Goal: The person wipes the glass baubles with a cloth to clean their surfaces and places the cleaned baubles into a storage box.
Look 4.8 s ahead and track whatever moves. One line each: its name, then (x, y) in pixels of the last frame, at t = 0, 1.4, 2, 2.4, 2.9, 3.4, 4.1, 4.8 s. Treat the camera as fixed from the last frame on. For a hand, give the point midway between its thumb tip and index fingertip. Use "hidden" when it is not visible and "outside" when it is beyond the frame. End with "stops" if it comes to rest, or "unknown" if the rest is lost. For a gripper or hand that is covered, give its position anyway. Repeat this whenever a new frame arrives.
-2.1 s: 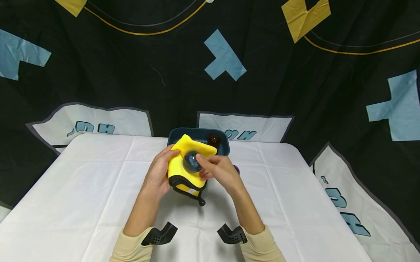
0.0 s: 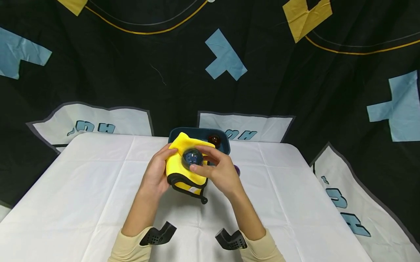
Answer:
right hand: (195, 156) (196, 154) (197, 159) (197, 160) (197, 154) (198, 160) (199, 163) (196, 159)

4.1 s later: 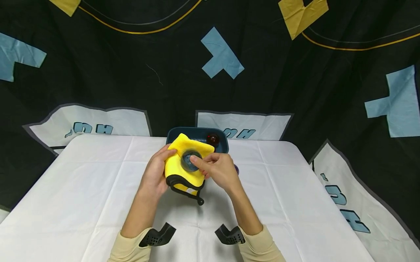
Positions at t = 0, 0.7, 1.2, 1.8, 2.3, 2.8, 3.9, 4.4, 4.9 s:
right hand: (197, 163) (193, 158) (195, 159) (197, 155) (194, 161) (198, 159) (195, 160) (196, 160) (193, 155)

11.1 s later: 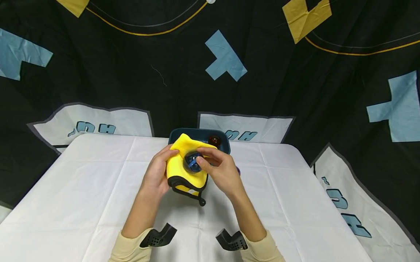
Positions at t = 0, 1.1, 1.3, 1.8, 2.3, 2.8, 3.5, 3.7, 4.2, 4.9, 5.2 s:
right hand: (197, 155) (198, 163) (198, 159) (195, 161) (196, 163) (197, 165) (196, 160) (196, 162) (198, 163) (196, 154) (194, 162)

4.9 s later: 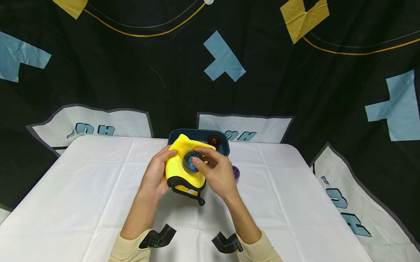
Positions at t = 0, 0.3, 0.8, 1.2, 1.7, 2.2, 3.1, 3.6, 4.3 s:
yellow cloth with black trim: (184, 167) (184, 167) (184, 168) (182, 165) (171, 158) stops
blue glass bauble: (193, 162) (192, 162) (192, 163) (193, 163) (213, 143) (213, 136) (207, 149) stops
left hand: (179, 147) (179, 148) (178, 148) (175, 146) (157, 141) stops
right hand: (195, 155) (194, 162) (195, 161) (196, 158) (214, 141) (215, 133) (209, 146) (207, 147) (215, 144)

